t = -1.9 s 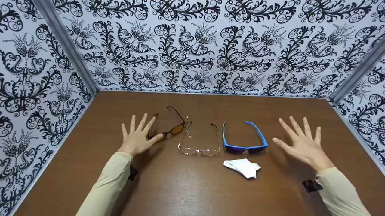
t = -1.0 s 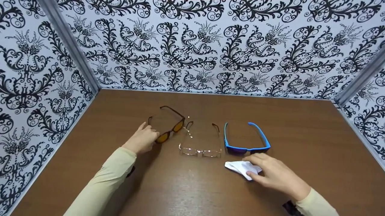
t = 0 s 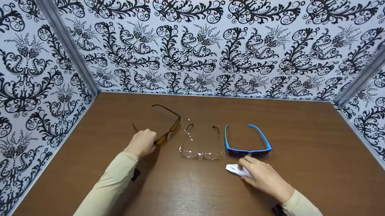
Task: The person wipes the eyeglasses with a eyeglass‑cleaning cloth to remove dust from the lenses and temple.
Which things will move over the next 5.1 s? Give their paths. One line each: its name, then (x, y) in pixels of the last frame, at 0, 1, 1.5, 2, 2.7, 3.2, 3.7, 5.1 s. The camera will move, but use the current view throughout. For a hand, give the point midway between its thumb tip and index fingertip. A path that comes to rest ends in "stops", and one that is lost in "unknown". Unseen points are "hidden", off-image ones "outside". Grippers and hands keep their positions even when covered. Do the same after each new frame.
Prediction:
dark-framed glasses with amber lenses: (169, 131) (196, 126) (216, 127) (218, 129) (218, 126) (220, 124) (226, 133) (223, 135)
white cleaning cloth: (239, 171) (238, 146) (223, 136) (221, 138) (222, 140) (213, 144) (221, 141) (221, 142)
left hand: (155, 147) (183, 145) (203, 146) (207, 151) (210, 151) (209, 149) (215, 156) (212, 156)
right hand: (242, 175) (245, 147) (230, 139) (220, 140) (221, 142) (213, 146) (222, 141) (221, 143)

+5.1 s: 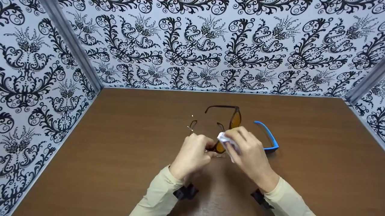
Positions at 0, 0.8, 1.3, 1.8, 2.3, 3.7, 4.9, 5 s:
dark-framed glasses with amber lenses: (228, 132) (230, 131) (233, 139) (236, 142) (233, 139) (231, 135) (234, 143) (234, 141)
white cleaning cloth: (226, 140) (234, 140) (259, 131) (252, 133) (249, 138) (236, 137) (247, 129) (242, 135)
left hand: (216, 154) (218, 155) (219, 161) (220, 164) (218, 161) (216, 158) (218, 162) (218, 161)
right hand: (226, 140) (233, 136) (261, 127) (252, 129) (249, 134) (238, 135) (248, 129) (244, 134)

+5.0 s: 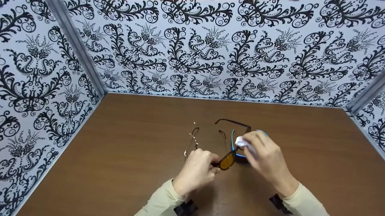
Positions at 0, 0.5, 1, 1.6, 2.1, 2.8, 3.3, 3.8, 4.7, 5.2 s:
dark-framed glasses with amber lenses: (236, 150) (235, 144) (237, 132) (241, 128) (239, 127) (241, 137) (236, 138) (240, 141) (240, 139) (239, 143)
white cleaning cloth: (244, 144) (256, 147) (239, 160) (239, 154) (235, 152) (235, 151) (221, 151) (225, 148) (222, 151) (229, 152)
left hand: (220, 170) (221, 167) (226, 156) (222, 149) (220, 149) (229, 163) (225, 162) (227, 165) (229, 161) (227, 165)
right hand: (246, 143) (258, 143) (244, 152) (245, 147) (240, 145) (236, 145) (225, 152) (227, 150) (225, 153) (235, 148)

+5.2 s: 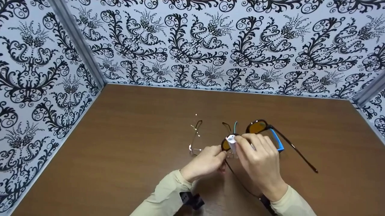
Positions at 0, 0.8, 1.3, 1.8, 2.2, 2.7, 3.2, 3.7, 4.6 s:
white cleaning cloth: (233, 144) (231, 147) (231, 148) (225, 150) (234, 152) (230, 151) (240, 144) (251, 137) (246, 141)
left hand: (230, 157) (230, 162) (228, 162) (228, 162) (226, 164) (225, 161) (222, 156) (227, 159) (225, 161)
right hand: (238, 140) (234, 144) (235, 145) (229, 151) (236, 145) (232, 149) (246, 139) (256, 129) (249, 134)

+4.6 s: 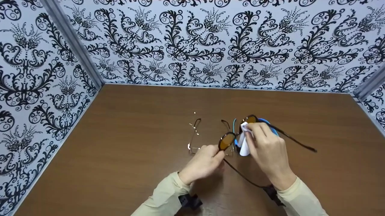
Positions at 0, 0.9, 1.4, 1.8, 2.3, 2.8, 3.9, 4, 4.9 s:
dark-framed glasses with amber lenses: (238, 134) (237, 137) (239, 137) (238, 138) (239, 136) (240, 137) (238, 125) (236, 122) (234, 120)
white cleaning cloth: (244, 139) (245, 142) (247, 139) (250, 141) (247, 143) (250, 136) (251, 134) (249, 136) (239, 145)
left hand: (224, 160) (222, 160) (223, 161) (224, 161) (224, 160) (224, 162) (226, 152) (223, 150) (227, 149)
right hand: (248, 132) (249, 134) (251, 131) (255, 133) (251, 134) (256, 130) (262, 126) (259, 128) (240, 139)

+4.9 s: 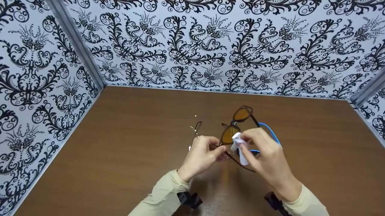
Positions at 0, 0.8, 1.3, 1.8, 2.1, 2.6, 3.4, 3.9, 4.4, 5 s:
dark-framed glasses with amber lenses: (235, 123) (243, 129) (242, 134) (233, 128) (225, 121) (223, 120) (236, 135) (226, 127) (218, 124) (219, 124)
white cleaning cloth: (240, 148) (260, 138) (270, 136) (285, 131) (291, 138) (274, 151) (262, 135) (261, 148) (266, 173) (261, 178)
left hand: (228, 152) (229, 155) (226, 157) (217, 150) (211, 143) (211, 141) (219, 155) (209, 147) (202, 143) (202, 143)
right hand: (241, 141) (261, 131) (271, 125) (296, 122) (301, 131) (278, 142) (267, 128) (268, 142) (270, 164) (267, 170)

